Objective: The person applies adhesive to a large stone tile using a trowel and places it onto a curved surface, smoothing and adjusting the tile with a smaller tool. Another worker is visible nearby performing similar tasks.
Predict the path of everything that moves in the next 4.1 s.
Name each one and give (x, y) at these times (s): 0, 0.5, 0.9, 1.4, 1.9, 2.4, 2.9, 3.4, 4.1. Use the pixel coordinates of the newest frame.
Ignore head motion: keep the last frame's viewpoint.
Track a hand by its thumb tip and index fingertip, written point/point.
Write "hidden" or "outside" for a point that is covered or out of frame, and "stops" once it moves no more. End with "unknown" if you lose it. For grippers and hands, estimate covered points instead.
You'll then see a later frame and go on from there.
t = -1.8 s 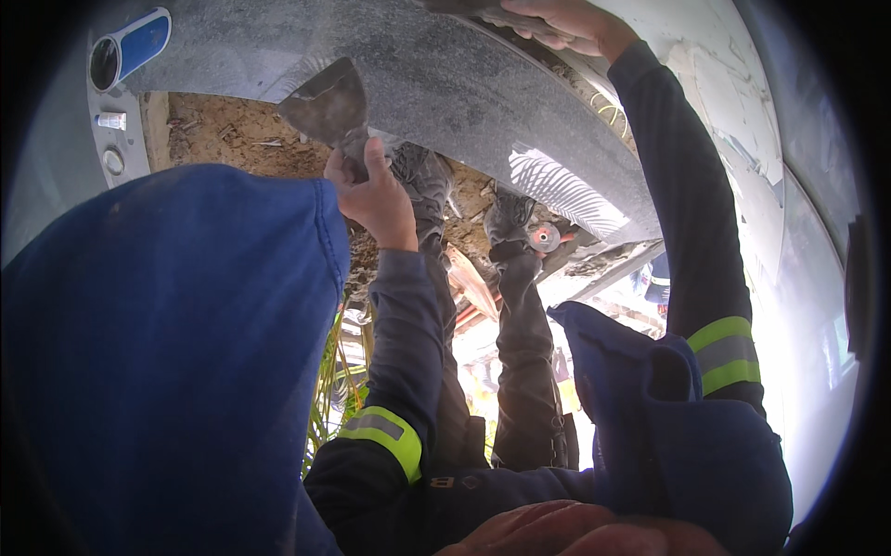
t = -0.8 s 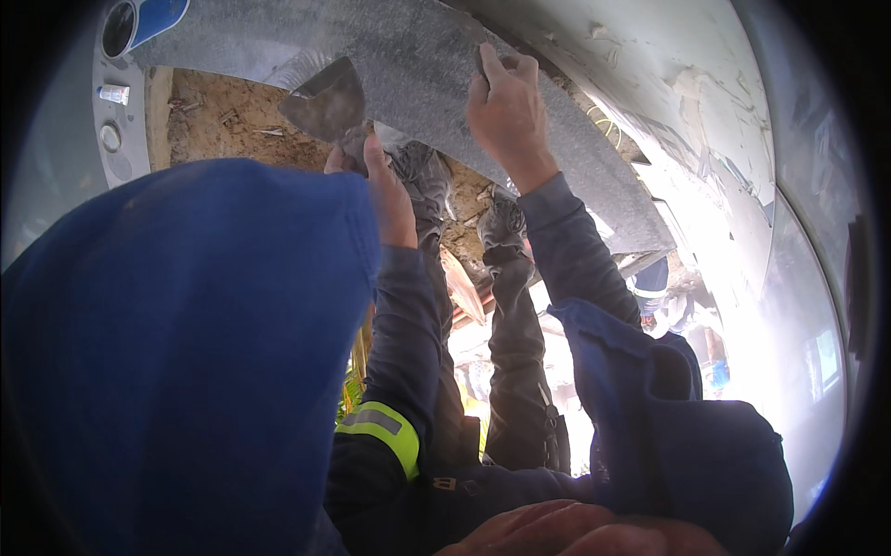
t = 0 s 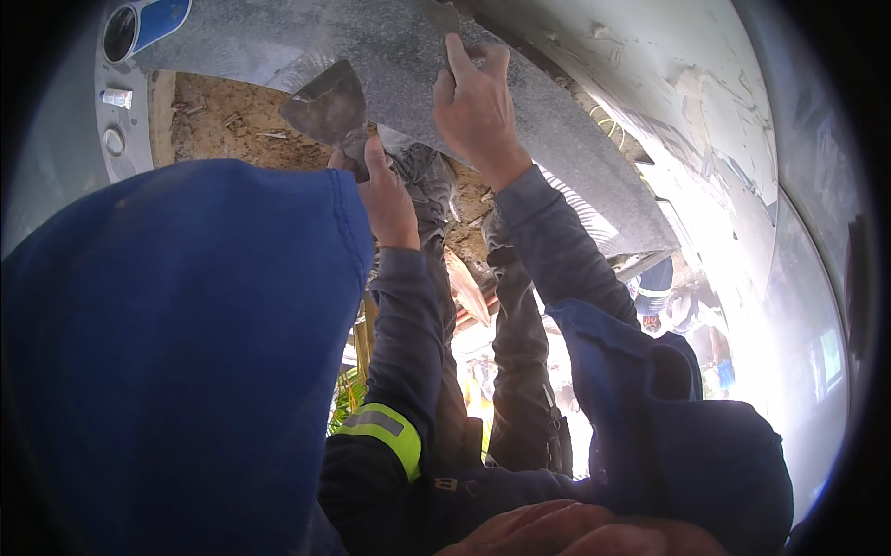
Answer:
wide metal putty knife: (336, 115) (336, 113) (343, 112) (352, 107) (368, 102) (385, 98) (381, 100) (375, 101) (384, 101)
narrow metal putty knife: (450, 28) (460, 21) (521, 9) (531, 45) (568, 79) (596, 104) (563, 59) (573, 75) (584, 93)
left hand: (369, 144)/(347, 142) (369, 142)/(347, 141) (375, 141)/(352, 139) (383, 137)/(358, 135) (402, 138)/(375, 132) (415, 138)/(383, 131) (409, 143)/(378, 137) (404, 141)/(375, 137) (415, 141)/(382, 137)
right hand: (444, 74)/(454, 36) (458, 56)/(467, 20) (522, 8)/outside (554, 59)/(542, 38) (586, 96)/(575, 74) (613, 128)/(604, 106) (584, 82)/(575, 60) (523, 22)/(509, 3) (601, 106)/(591, 86)

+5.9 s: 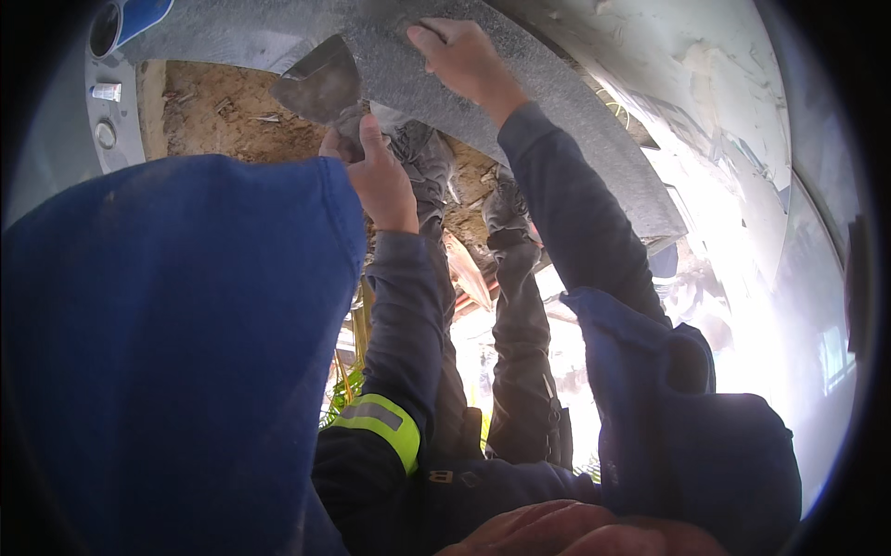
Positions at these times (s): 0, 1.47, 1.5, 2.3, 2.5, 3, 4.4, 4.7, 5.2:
wide metal putty knife: (330, 92) (113, 309) (98, 363) hidden hidden hidden hidden hidden (189, 9)
narrow metal putty knife: (416, 28) (707, 317) (712, 325) (775, 499) hidden hidden hidden hidden (437, 5)
left hand: (364, 121)/(341, 121) (208, 357)/(168, 332) (179, 400)/(145, 375) (39, 380)/(35, 378) unknown
right hand: (427, 35)/(425, 34) (705, 344)/(692, 333) (709, 355)/(696, 344) (755, 524)/(739, 482) unknown

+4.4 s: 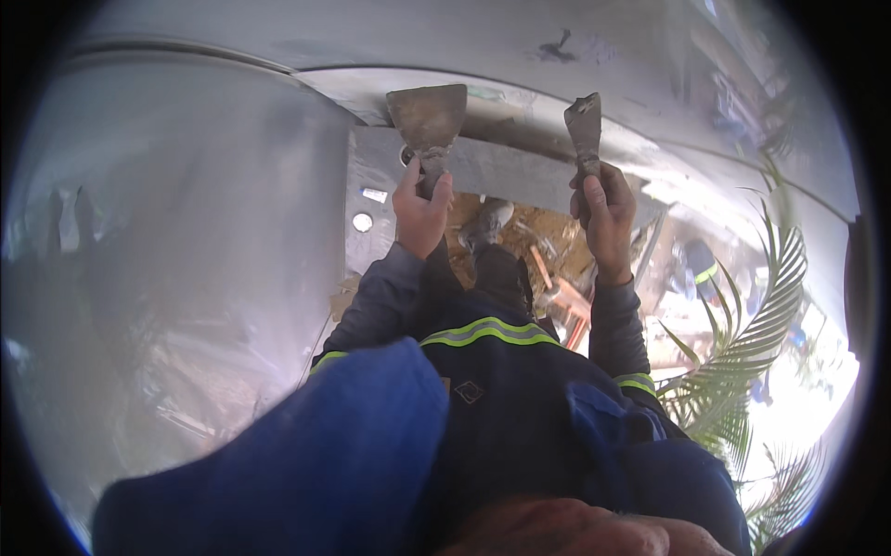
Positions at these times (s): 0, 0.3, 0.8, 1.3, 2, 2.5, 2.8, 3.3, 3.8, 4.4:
wide metal putty knife: (429, 129) (445, 165) (469, 163) (473, 168) (472, 165) (466, 162) stops
narrow metal putty knife: (586, 146) (568, 172) (538, 164) (535, 158) (531, 157) (519, 159) (512, 159) (502, 158) (491, 159) (500, 156)
left hand: (449, 179)/(442, 164) (456, 193)/(453, 188) (481, 182)/(476, 180) (482, 185)/(480, 183) (482, 181)/(480, 181) (477, 177)/(473, 176) stops
right hand: (589, 176)/(583, 164) (574, 185)/(570, 185) (543, 166)/(543, 165) (538, 161)/(539, 158) (533, 163)/(533, 157) (519, 167)/(521, 161) (511, 168)/(515, 160) (500, 168)/(504, 159) (489, 172)/(493, 161) (496, 168)/(500, 158)

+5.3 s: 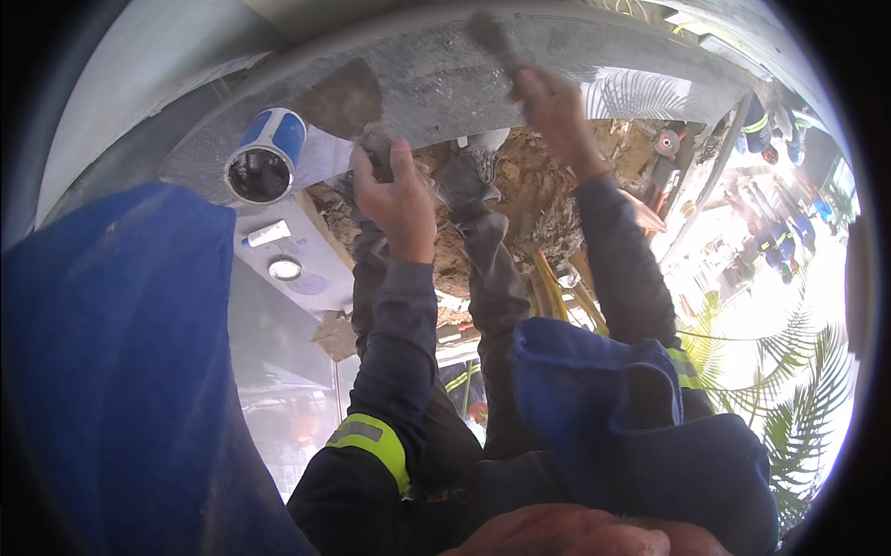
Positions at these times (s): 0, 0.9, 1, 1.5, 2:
wide metal putty knife: (352, 108) (446, 131) (448, 135) (442, 133) (452, 135)
narrow metal putty knife: (501, 53) (558, 5) (550, 1) (478, 4) hidden
left hand: (396, 144)/(392, 141) (455, 175)/(433, 151) (458, 180)/(436, 159) (454, 181)/(434, 157) (463, 184)/(444, 159)
right hand: (517, 77)/(510, 74) outside outside outside (414, 7)/outside

